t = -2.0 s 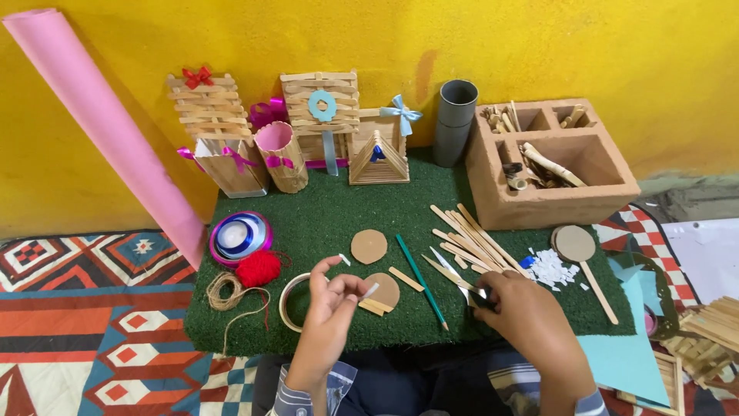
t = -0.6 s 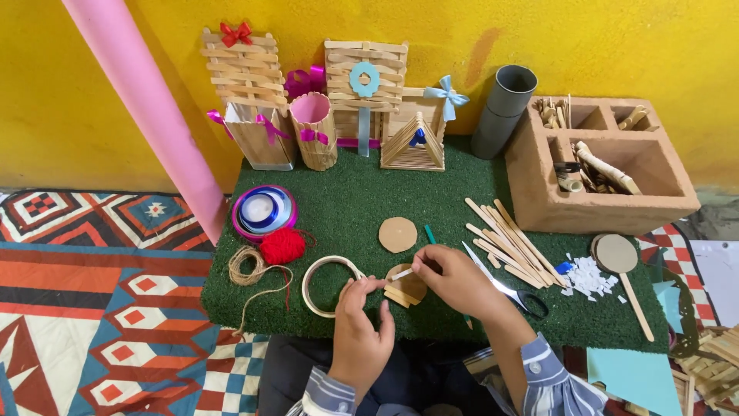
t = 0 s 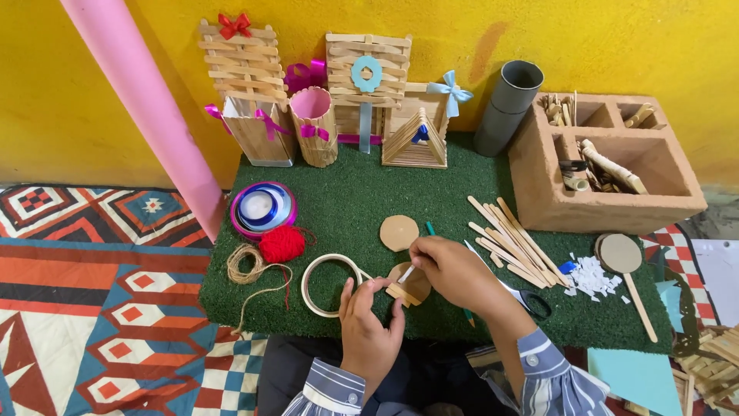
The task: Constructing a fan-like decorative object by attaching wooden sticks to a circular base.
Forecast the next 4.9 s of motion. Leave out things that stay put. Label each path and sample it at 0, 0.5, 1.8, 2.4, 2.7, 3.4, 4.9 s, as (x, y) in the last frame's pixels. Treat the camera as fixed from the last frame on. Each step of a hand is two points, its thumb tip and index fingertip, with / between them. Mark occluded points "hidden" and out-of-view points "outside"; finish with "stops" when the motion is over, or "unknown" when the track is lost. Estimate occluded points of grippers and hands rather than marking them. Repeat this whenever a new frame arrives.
cardboard circle with short sticks attached: (409, 284) (409, 284) (409, 284) (409, 284) (420, 273) (433, 290) (433, 289)
small white tape strip: (366, 275) (366, 269) (378, 267) (379, 269) (383, 269) (413, 278) (436, 278)
left hand: (396, 300)/(389, 285) (398, 298)/(380, 279) (401, 298)/(392, 280) (399, 299)/(394, 282) (402, 299)/(394, 281) (407, 329)/(401, 280) (435, 310)/(430, 276)
right hand: (422, 257)/(423, 268) (416, 255)/(419, 267) (416, 263)/(422, 271) (432, 254)/(435, 236) (428, 259)/(424, 251) (435, 277)/(422, 276) (449, 284)/(451, 293)

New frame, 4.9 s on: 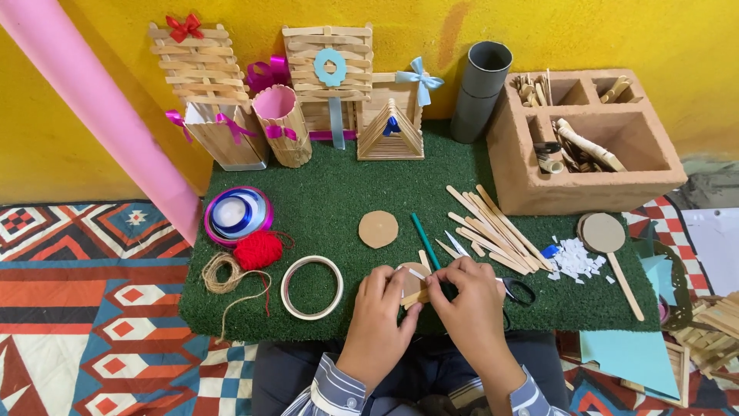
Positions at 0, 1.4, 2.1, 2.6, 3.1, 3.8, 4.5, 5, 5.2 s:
cardboard circle with short sticks attached: (413, 285) (415, 285) (408, 264) (397, 251) (400, 252) (398, 258) stops
small white tape strip: (416, 274) (418, 276) (412, 252) (410, 241) hidden hidden hidden hidden hidden
left hand: (416, 306)/(409, 273) (419, 305)/(410, 273) (405, 254)/(403, 250) (395, 248)/(398, 242) (407, 257)/(407, 250) (403, 265)/(409, 260) stops
right hand: (430, 278)/(433, 287) (429, 273)/(438, 259) (412, 262)/(412, 250) (407, 246)/(406, 224) (411, 244)/(410, 237) (405, 248)/(404, 247) (408, 251)/(408, 251) stops

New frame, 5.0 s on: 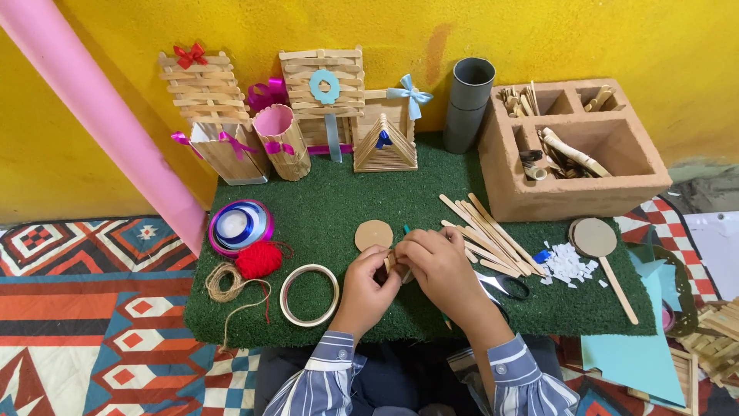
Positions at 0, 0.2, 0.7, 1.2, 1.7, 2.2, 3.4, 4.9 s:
cardboard circle with short sticks attached: (395, 263) (396, 265) (397, 263) (395, 255) (390, 247) (394, 248) (387, 267) (387, 267)
left hand: (395, 271)/(401, 267) (396, 270)/(404, 265) (397, 269)/(402, 265) (389, 257)/(390, 271) (384, 253)/(386, 242) (391, 259)/(395, 249) (398, 267)/(401, 265) (394, 267)/(397, 263)
right hand: (400, 255)/(401, 256) (404, 256)/(401, 258) (412, 254)/(400, 259) (524, 241)/(519, 246) (577, 258)/(566, 243) (423, 270)/(421, 261) (407, 267)/(402, 259) (412, 263)/(414, 260)

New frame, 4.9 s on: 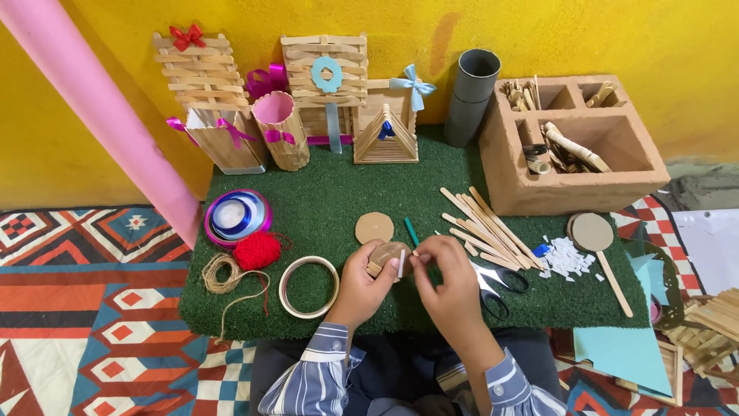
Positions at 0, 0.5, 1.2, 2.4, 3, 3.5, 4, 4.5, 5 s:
right hand: (415, 257)/(418, 253) (410, 260)/(407, 254) (405, 256)/(402, 251) (404, 254)/(400, 252) (406, 257)/(404, 253) (406, 254)/(399, 251) (406, 250)/(403, 250) (407, 249)/(404, 249) (423, 255)/(418, 261)

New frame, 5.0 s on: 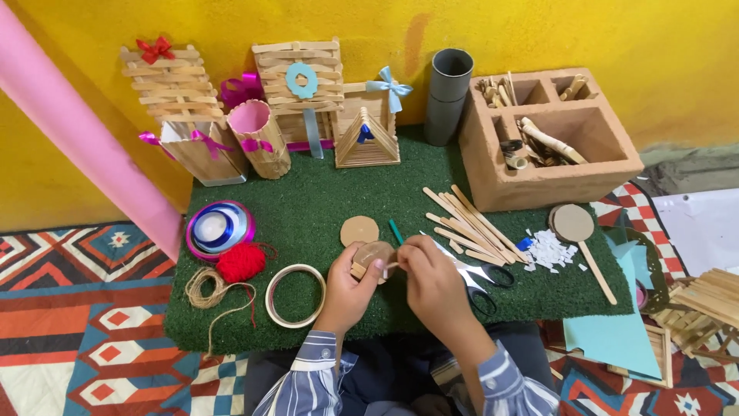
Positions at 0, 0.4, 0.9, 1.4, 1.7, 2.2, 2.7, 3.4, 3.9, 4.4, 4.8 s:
roll of white tape: (296, 296) (296, 296) (296, 296) (296, 296) (296, 296) (295, 293) (354, 267) (351, 269) (344, 275) (355, 292) (322, 291)
cardboard circle with short sticks attached: (373, 260) (368, 262) (376, 266) (375, 272) stops
left hand: (379, 260)/(380, 256) (368, 265)/(367, 241) (370, 262)/(369, 243) (385, 288)/(364, 245) (381, 295)/(362, 247) (324, 314)/(314, 303) (352, 293)/(352, 278) (367, 301)/(371, 284) (363, 306)/(368, 293) (367, 318)/(361, 293) (324, 299)/(316, 274)
right hand: (407, 257)/(402, 263) (552, 250)/(550, 248) (572, 254)/(575, 237) (431, 297)/(424, 288) (437, 277)/(435, 272) (514, 271)/(506, 267) (377, 286)/(371, 243) (376, 300)/(371, 271) (377, 296)/(374, 280) (401, 293)/(407, 266) (479, 286)/(479, 259)

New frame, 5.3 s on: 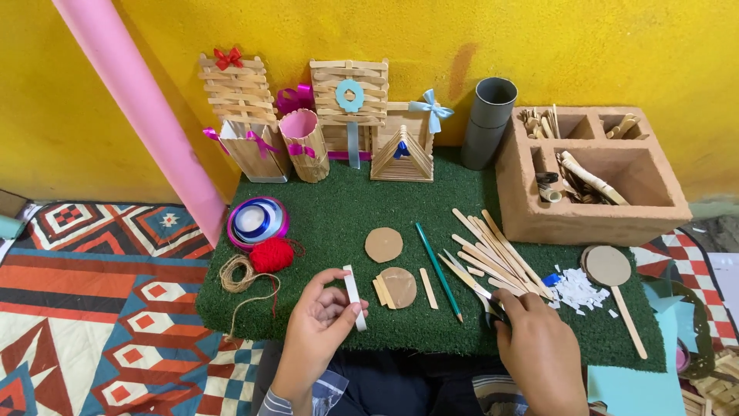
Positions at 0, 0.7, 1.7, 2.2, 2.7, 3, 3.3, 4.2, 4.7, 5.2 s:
black-handled scissors: (482, 292) (423, 319) (425, 346) (429, 349) (429, 347) (432, 347) (434, 343) (438, 341) (437, 349) (443, 355)
roll of white tape: (354, 298) (377, 332) (387, 355) (387, 360) (388, 353) (391, 352) (393, 341) (400, 333) (406, 341) (409, 347)
left hand: (358, 306)/(351, 276) (385, 334)/(387, 296) (396, 356)/(403, 332) (397, 360)/(403, 333) (395, 358)/(405, 333) (396, 336)/(406, 324) (396, 330)/(406, 332) (395, 341)/(402, 314) (408, 358)/(418, 337) (411, 365)/(418, 341)
right hand: (501, 324)/(498, 297) (442, 386)/(438, 330) (432, 408)/(439, 354) (434, 400)/(434, 342) (447, 388)/(436, 340) (464, 376)/(440, 337) (453, 376)/(443, 331) (457, 373)/(449, 341) (449, 393)/(444, 355) (447, 409)/(449, 362)

